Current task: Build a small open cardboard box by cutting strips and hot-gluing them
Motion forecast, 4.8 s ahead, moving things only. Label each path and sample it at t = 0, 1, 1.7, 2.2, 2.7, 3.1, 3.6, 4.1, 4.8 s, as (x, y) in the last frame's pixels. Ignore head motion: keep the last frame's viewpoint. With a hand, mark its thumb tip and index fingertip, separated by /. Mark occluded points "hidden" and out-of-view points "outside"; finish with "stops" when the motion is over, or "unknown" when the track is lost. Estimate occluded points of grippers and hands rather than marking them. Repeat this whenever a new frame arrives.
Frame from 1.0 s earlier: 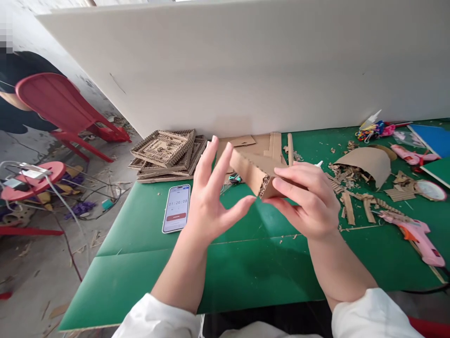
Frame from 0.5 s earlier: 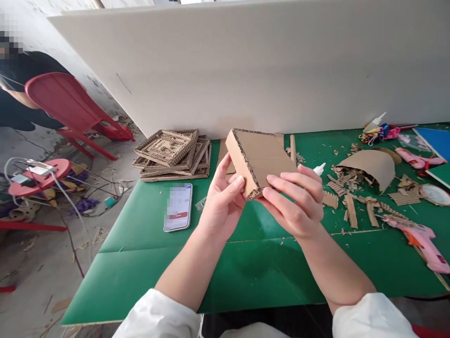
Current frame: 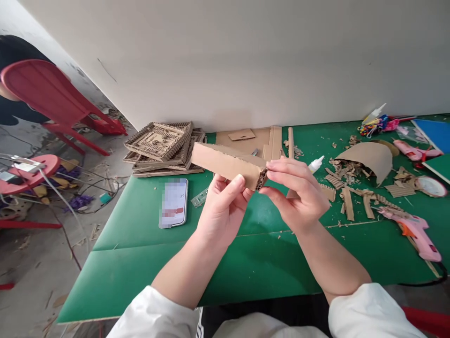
small open cardboard box: (236, 167) (228, 171) (259, 181) (250, 178) (253, 180) (249, 176) (256, 188) (253, 178) (252, 186)
left hand: (246, 174)/(239, 161) (240, 169)/(240, 165) (254, 185)/(257, 190) (241, 179)/(247, 161) (225, 188)/(250, 168) (230, 179)/(243, 165) (244, 170)/(240, 159) (239, 167)/(236, 160) (249, 183)/(257, 169)
right hand: (259, 188)/(266, 177) (253, 185)/(254, 160) (271, 161)/(266, 156) (259, 174)/(256, 158) (258, 191)/(256, 168) (257, 190)/(258, 159) (272, 164)/(270, 147) (266, 180)/(263, 154) (262, 194)/(256, 171)

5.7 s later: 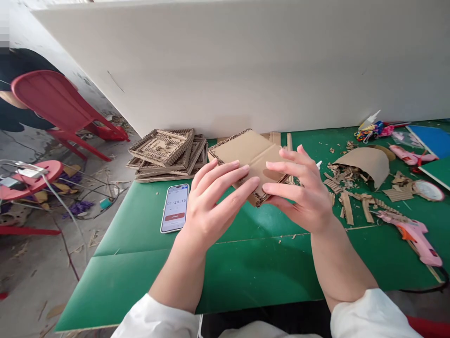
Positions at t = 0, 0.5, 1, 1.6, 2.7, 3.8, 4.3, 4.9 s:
small open cardboard box: (250, 161) (266, 145) (251, 157) (252, 181) (255, 180) (251, 179) (257, 167) (263, 156)
left hand: (246, 192)/(262, 182) (222, 163)/(208, 139) (233, 166)/(221, 142) (206, 155)/(229, 158) (194, 157)/(226, 157) (211, 153)/(238, 153) (225, 161)/(216, 143) (241, 174)/(221, 159)
right hand: (267, 193)/(262, 192) (267, 178)/(261, 184) (271, 181)/(278, 153) (266, 166)/(268, 176) (266, 163)/(263, 172) (272, 184)/(258, 190) (293, 165)/(290, 145) (281, 158)/(294, 133)

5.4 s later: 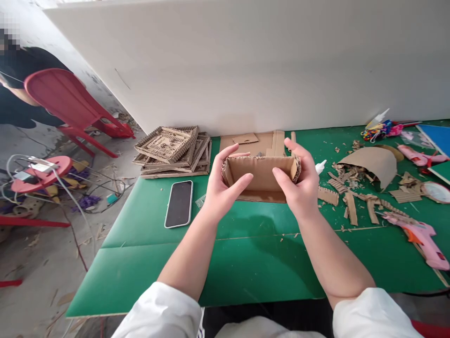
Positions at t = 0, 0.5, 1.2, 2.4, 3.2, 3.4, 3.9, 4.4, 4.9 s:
small open cardboard box: (261, 177) (261, 184) (245, 185) (258, 217) stops
left hand: (254, 176)/(240, 146) (254, 176)/(241, 158) (238, 168)/(227, 147) (202, 156)/(213, 191) (205, 157)/(211, 190) (208, 160)/(219, 190) (208, 158)/(207, 187) (251, 178)/(253, 176) (249, 176)/(252, 177)
right hand: (274, 169)/(286, 141) (268, 177)/(275, 160) (337, 143)/(288, 140) (279, 172)/(258, 164) (274, 182)/(255, 170) (274, 182)/(257, 169) (271, 185)/(254, 171) (268, 184)/(253, 165) (262, 187)/(248, 166)

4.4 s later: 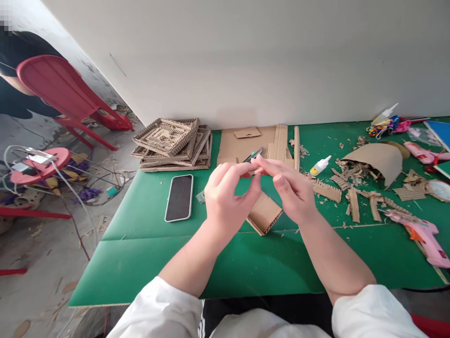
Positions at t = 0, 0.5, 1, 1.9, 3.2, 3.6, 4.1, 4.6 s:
left hand: (255, 173)/(257, 171) (253, 170)/(256, 172) (251, 171)/(255, 176) (252, 170)/(256, 174) (248, 172)/(254, 178) (247, 172)/(252, 177) (238, 163)/(242, 167) (251, 187)/(246, 164)
right hand: (274, 179)/(258, 159) (267, 182)/(253, 160) (265, 182)/(249, 160) (265, 180)/(250, 161) (274, 171)/(253, 164) (275, 169)/(257, 164) (275, 166)/(263, 164) (323, 186)/(313, 183)

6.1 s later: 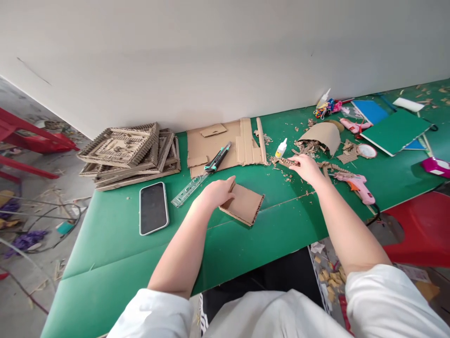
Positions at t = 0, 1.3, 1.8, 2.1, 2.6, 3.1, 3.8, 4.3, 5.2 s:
short corrugated cardboard strip: (288, 163) (266, 179) (251, 184) (248, 186) (249, 186) (250, 185) (270, 181) (287, 171) (296, 192)
left hand: (232, 194)/(234, 177) (231, 192)/(230, 181) (228, 195)/(231, 188) (229, 195)/(232, 187) (227, 195)/(231, 189) (227, 195)/(231, 189) (226, 193)/(231, 185) stops
right hand: (290, 166)/(287, 160) (264, 181)/(270, 187) (252, 180)/(256, 187) (249, 184)/(253, 191) (247, 183)/(252, 191) (248, 186)/(255, 191) (271, 180)/(276, 186) (283, 176)/(287, 173) (297, 193)/(304, 197)

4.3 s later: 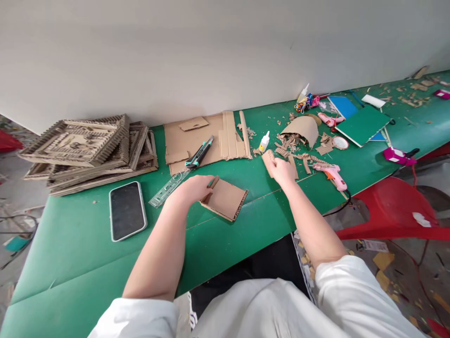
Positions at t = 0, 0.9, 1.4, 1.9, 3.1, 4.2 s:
small open cardboard box: (224, 198) (225, 199) (224, 197) (222, 190) (215, 191) (215, 191)
short corrugated cardboard strip: (270, 163) (279, 183) (278, 161) (283, 157) stops
notched cardboard sheet: (233, 139) (233, 139) (233, 139) (236, 139) (256, 134) (267, 193)
left hand: (210, 189)/(214, 181) (209, 189)/(214, 180) (209, 188)/(212, 181) (205, 182)/(208, 166) (214, 167)/(207, 151) (270, 204)/(260, 194)
right hand: (267, 169)/(270, 166) (280, 184)/(287, 188) (277, 160)/(283, 161) (242, 152)/(244, 149) (274, 127)/(283, 109) (291, 192)/(290, 177)

